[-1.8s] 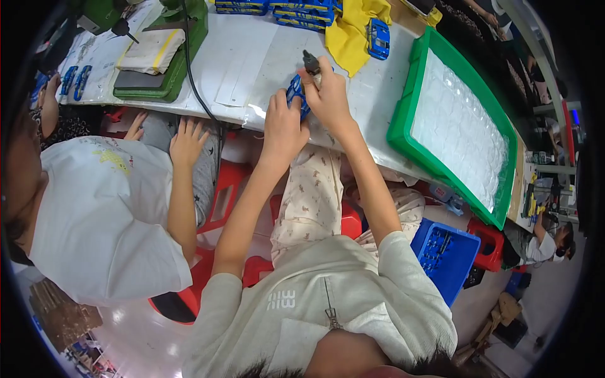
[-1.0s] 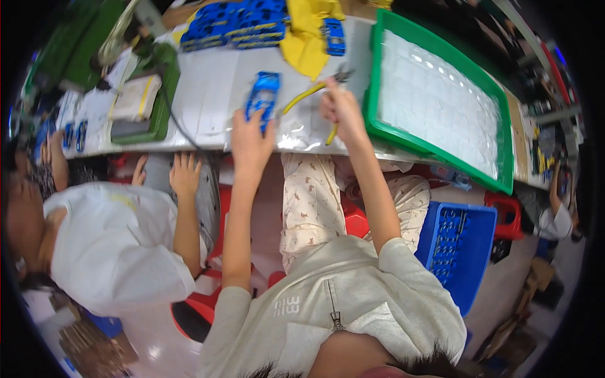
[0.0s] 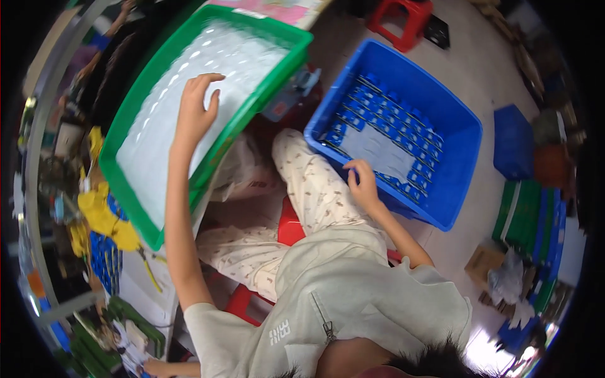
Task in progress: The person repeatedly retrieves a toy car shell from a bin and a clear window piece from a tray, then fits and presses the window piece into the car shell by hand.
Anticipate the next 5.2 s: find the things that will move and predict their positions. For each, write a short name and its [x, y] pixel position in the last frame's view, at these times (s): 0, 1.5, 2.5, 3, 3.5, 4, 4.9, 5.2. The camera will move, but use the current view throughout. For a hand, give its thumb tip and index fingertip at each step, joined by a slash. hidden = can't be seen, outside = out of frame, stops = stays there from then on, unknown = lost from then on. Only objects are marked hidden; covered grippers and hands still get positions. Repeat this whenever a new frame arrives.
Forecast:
blue toy car shell: hidden [422, 162] [312, 204] [322, 195] [297, 214] [299, 209] [292, 212] [288, 214]
clear plastic window piece: hidden [235, 99] [246, 198] [194, 253] [206, 238] [253, 222] [290, 219] [289, 217]
left hand: [216, 91]/[221, 79] [239, 110]/[242, 86] [227, 209]/[247, 191] [198, 262]/[191, 263] [220, 250]/[217, 245] [264, 245]/[262, 239] [299, 251]/[296, 241] [307, 245]/[296, 233]
right hand: [352, 173]/[349, 168] [430, 148]/[423, 158] [341, 198]/[276, 188] [342, 180]/[295, 174] [307, 191]/[274, 203] [303, 185]/[279, 196] [298, 191]/[278, 197] [294, 197]/[277, 201]

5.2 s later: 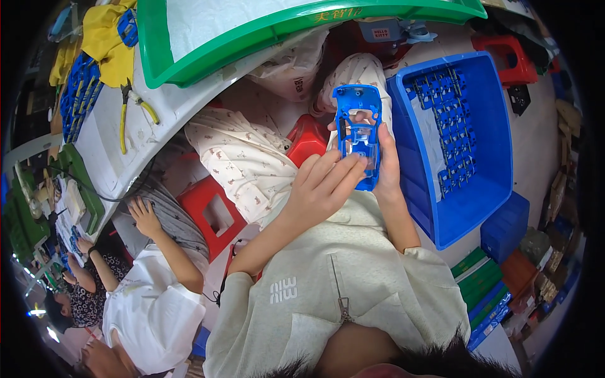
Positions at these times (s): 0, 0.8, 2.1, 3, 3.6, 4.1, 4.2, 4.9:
blue toy car shell: [358, 136] [352, 139] [339, 134] [333, 126] [335, 125] [321, 135] [315, 139] [109, 148]
clear plastic window piece: [359, 140] [353, 138] [340, 135] [334, 124] [336, 124] [323, 136] [317, 140] [109, 148]
left hand: [354, 184]/[360, 164] [356, 166]/[344, 140] [336, 121]/[327, 113] [341, 133]/[334, 116] [339, 136]/[334, 120] [322, 119]/[317, 115] [315, 125]/[309, 123] [103, 141]/[101, 137]
right hand: [383, 122]/[352, 112] [375, 127]/[352, 112] [346, 123]/[347, 123] [346, 133]/[341, 128] [343, 139]/[338, 115] [335, 154]/[328, 130] [330, 158]/[321, 134] [300, 160]/[297, 126]

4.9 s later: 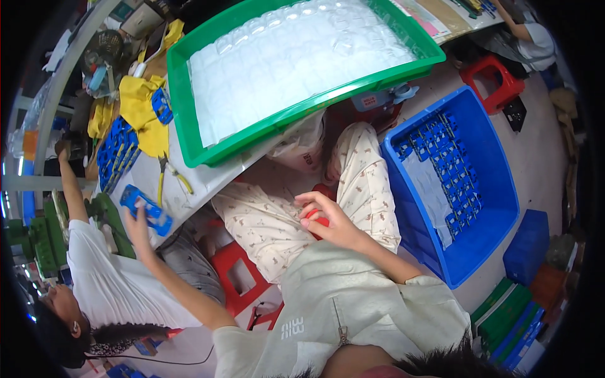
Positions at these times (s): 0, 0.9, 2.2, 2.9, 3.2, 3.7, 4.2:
blue toy car shell: [146, 210] [136, 201] stops
clear plastic window piece: [146, 210] [137, 200] stops
blue toy car shell: hidden hidden [456, 194] [372, 201] [350, 207] [337, 201] [339, 201]
clear plastic window piece: hidden hidden [401, 57] [223, 196] [255, 210] [323, 225] [339, 204]
left hand: [139, 203]/[137, 199] [343, 45]/[340, 28] [327, 62]/[327, 56] [231, 201]/[227, 195] [268, 221]/[266, 217] [322, 248]/[328, 242] [332, 237]/[340, 220]
right hand: [302, 224]/[298, 198] [433, 193]/[435, 190] [461, 201]/[458, 184] [401, 202]/[359, 161] [377, 203]/[341, 171] [363, 185]/[343, 174] [364, 187]/[339, 178]

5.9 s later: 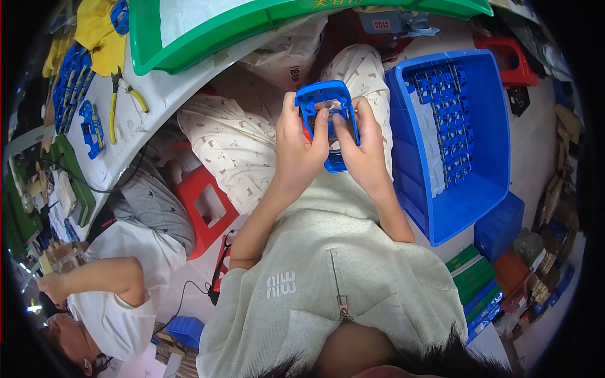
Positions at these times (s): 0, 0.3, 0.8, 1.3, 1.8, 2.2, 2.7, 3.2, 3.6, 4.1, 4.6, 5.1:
yellow-handled cutting pliers: [121, 95] [121, 95] [121, 95] [121, 95] [122, 91] [129, 74] [121, 72] stops
blue toy car shell: [329, 125] [324, 123] [290, 125] [84, 120] [78, 138] stops
clear plastic window piece: [330, 125] [326, 123] [291, 126] [84, 120] [79, 138] stops
blue toy car shell: hidden hidden hidden hidden hidden hidden hidden [472, 90] [410, 85] [437, 106] [432, 111] [421, 136]
left hand: [325, 110]/[314, 105] [320, 110]/[312, 103] [322, 135]/[274, 102] [109, 99]/[90, 105] [137, 79]/[119, 91] [140, 70]/[126, 81] unknown
right hand: [337, 118]/[343, 113] [337, 135]/[334, 123] [318, 155]/[319, 123] unknown

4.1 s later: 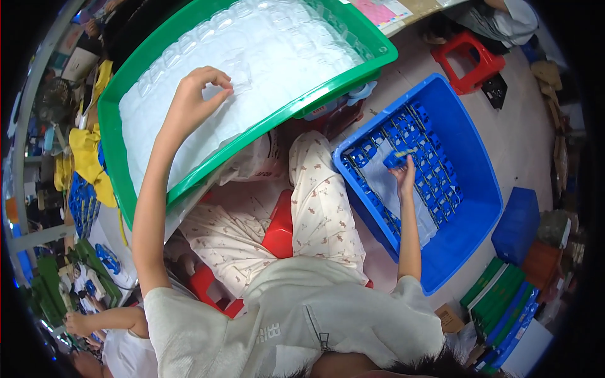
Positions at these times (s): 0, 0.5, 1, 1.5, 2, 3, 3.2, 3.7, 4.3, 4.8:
blue toy car shell: [400, 157] [374, 184] [354, 224] [293, 229] [284, 232] [283, 240] [277, 243] [266, 260] [280, 244] [276, 244]
clear plastic window piece: hidden [227, 78] [137, 166] [212, 221] [274, 255] [273, 256] [271, 251] [261, 266] [276, 247] [272, 246]
left hand: [226, 89]/[224, 88] [233, 75]/[227, 72] [149, 172]/[140, 168] [209, 260]/[208, 254] [271, 285]/[272, 280] [278, 284]/[280, 280] [282, 279]/[279, 270] [252, 256]/[223, 243] [266, 239]/[259, 233] [264, 238]/[258, 235]
right hand: [410, 156]/[400, 156] [391, 185]/[378, 182] [369, 231]/[351, 195] [300, 236]/[279, 210] [293, 229]/[268, 216] [290, 245]/[275, 218] [286, 249]/[273, 226] [275, 265]/[267, 234] [278, 239]/[276, 236] [275, 240]/[272, 234]

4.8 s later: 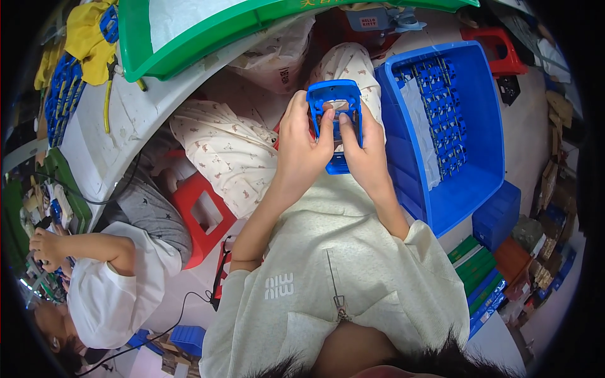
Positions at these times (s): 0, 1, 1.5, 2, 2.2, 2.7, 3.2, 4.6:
blue toy car shell: [336, 126] [326, 116] [326, 115] [325, 116] [321, 119] [325, 119] [328, 120] [326, 113]
clear plastic window piece: [337, 124] [328, 113] [327, 112] [326, 113] [323, 115] [327, 115] stops
left hand: [331, 110]/[320, 107] [336, 122]/[330, 108] [336, 125]/[330, 110] [332, 127]/[328, 109] [329, 126]/[325, 109] [330, 128]/[330, 113] [335, 127]/[334, 113] [342, 144]/[328, 102]
right hand: [343, 117]/[338, 110] [339, 126]/[332, 111] [336, 128]/[329, 110] [334, 130]/[329, 109] [335, 131]/[328, 116] [338, 128]/[332, 116] [339, 131]/[335, 118] [362, 115]/[330, 107]

